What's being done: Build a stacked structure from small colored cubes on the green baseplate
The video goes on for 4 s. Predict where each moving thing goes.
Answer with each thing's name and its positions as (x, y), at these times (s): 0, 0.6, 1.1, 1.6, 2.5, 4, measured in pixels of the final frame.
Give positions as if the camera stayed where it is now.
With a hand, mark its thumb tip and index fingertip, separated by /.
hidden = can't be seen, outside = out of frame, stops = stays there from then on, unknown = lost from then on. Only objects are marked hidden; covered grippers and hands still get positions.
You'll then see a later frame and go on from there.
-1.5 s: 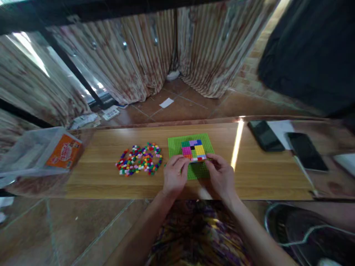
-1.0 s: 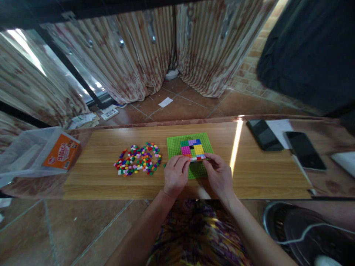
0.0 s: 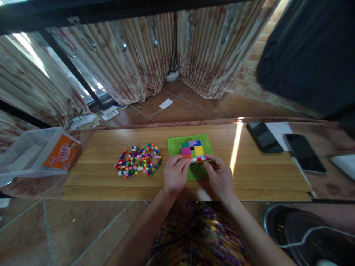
left hand: (189, 162)/(190, 161) (187, 162)/(188, 159) (188, 163)/(189, 157) (151, 176)/(151, 168) (145, 171)/(146, 170) (187, 162)/(189, 154)
right hand: (204, 161)/(204, 157) (190, 157)/(198, 145) unknown

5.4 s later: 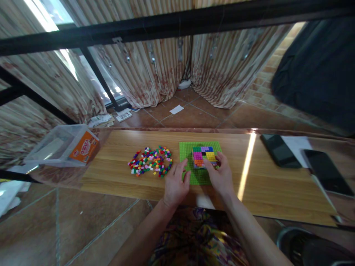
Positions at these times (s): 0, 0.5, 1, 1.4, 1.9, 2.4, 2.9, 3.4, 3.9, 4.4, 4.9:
green baseplate with colored cube structure: (202, 163) (202, 163) (202, 163) (202, 163) (202, 163) (202, 163) (202, 163) (202, 163) (202, 163) (202, 162) (202, 171)
left hand: (187, 172)/(187, 161) (157, 176)/(159, 172) (163, 174)/(166, 170) (163, 170)/(166, 171) (188, 169)/(192, 168) (191, 168)/(195, 167) (196, 166)/(197, 165) (197, 166)/(197, 164) (194, 167)/(196, 162) (191, 170)/(192, 157) (191, 180)/(196, 160)
right hand: (204, 159)/(214, 152) (210, 164)/(214, 159) (211, 165)/(214, 160) (212, 166)/(215, 160) (214, 166)/(215, 162) (214, 166)/(215, 162) (215, 166)/(214, 162) (208, 162)/(215, 154) (197, 161)/(211, 149) (209, 155)/(217, 146) (224, 159)/(216, 158)

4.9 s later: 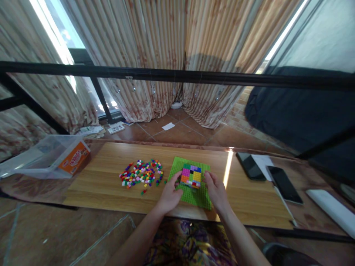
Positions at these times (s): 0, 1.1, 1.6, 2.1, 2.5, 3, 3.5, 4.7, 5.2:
green baseplate with colored cube structure: (189, 183) (189, 181) (192, 181) (195, 181) (197, 182) (196, 178) (196, 178) (179, 177) (180, 177)
small green cube: (166, 181) (166, 181) (166, 181) (166, 181) (166, 181) (166, 181) (166, 181) (166, 181) (172, 175)
left hand: (179, 191)/(184, 173) (121, 232)/(123, 225) (112, 245)/(115, 235) (121, 231)/(123, 225) (139, 195)/(122, 178) (150, 186)/(135, 166) (146, 182)/(138, 166) (131, 164)/(133, 162) (130, 164)/(132, 163)
right hand: (207, 172)/(201, 172) (191, 187)/(186, 162) unknown

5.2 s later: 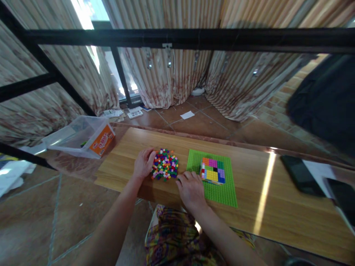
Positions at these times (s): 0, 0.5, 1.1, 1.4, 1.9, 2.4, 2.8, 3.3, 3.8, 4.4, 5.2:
small green cube: (200, 173) (209, 167) (211, 157) (210, 156) (203, 157) (203, 158) (205, 158) (205, 158) (205, 158) (205, 158) hidden
right hand: (178, 181)/(177, 181) (211, 168)/(205, 168) (213, 157)/(210, 161) (211, 155)/(207, 159) (204, 155)/(201, 161) (203, 156)/(201, 161) (209, 151)/(204, 152) (178, 177)/(174, 178) (177, 174)/(174, 176) (215, 160)/(214, 159) (210, 158)/(203, 154)

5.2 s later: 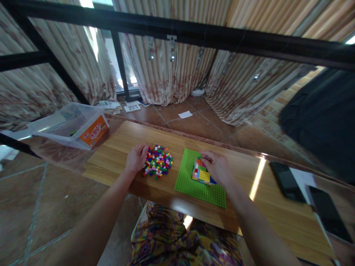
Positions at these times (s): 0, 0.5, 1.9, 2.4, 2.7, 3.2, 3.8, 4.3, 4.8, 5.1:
small purple cube: hidden hidden hidden hidden (167, 171) (207, 162) (203, 158) (202, 157) hidden hidden
right hand: (204, 158)/(198, 154) (203, 158)/(200, 154) (193, 166)/(189, 165) (166, 174)/(164, 171) (169, 173)/(164, 174) (208, 162)/(203, 160) (205, 159)/(199, 150) (205, 159)/(199, 151) (206, 159)/(205, 151) (178, 173)/(172, 174)

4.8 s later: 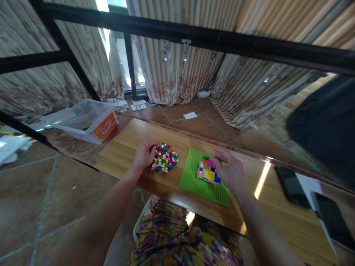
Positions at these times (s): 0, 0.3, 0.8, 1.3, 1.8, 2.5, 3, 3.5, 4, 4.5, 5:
small dark purple cube: hidden hidden hidden (176, 167) (193, 165) (209, 159) (209, 159) hidden hidden hidden hidden
small dark purple cube: hidden hidden hidden hidden hidden hidden hidden hidden (169, 169) (182, 171) (215, 161)
right hand: (212, 158)/(210, 151) (183, 170)/(177, 171) (176, 166)/(171, 166) (178, 170)/(173, 170) (193, 165)/(190, 166) (211, 159)/(209, 160) (210, 159)/(207, 160) (201, 163)/(197, 162) (171, 171)/(167, 172) (184, 172)/(180, 172) (218, 161)/(213, 160)

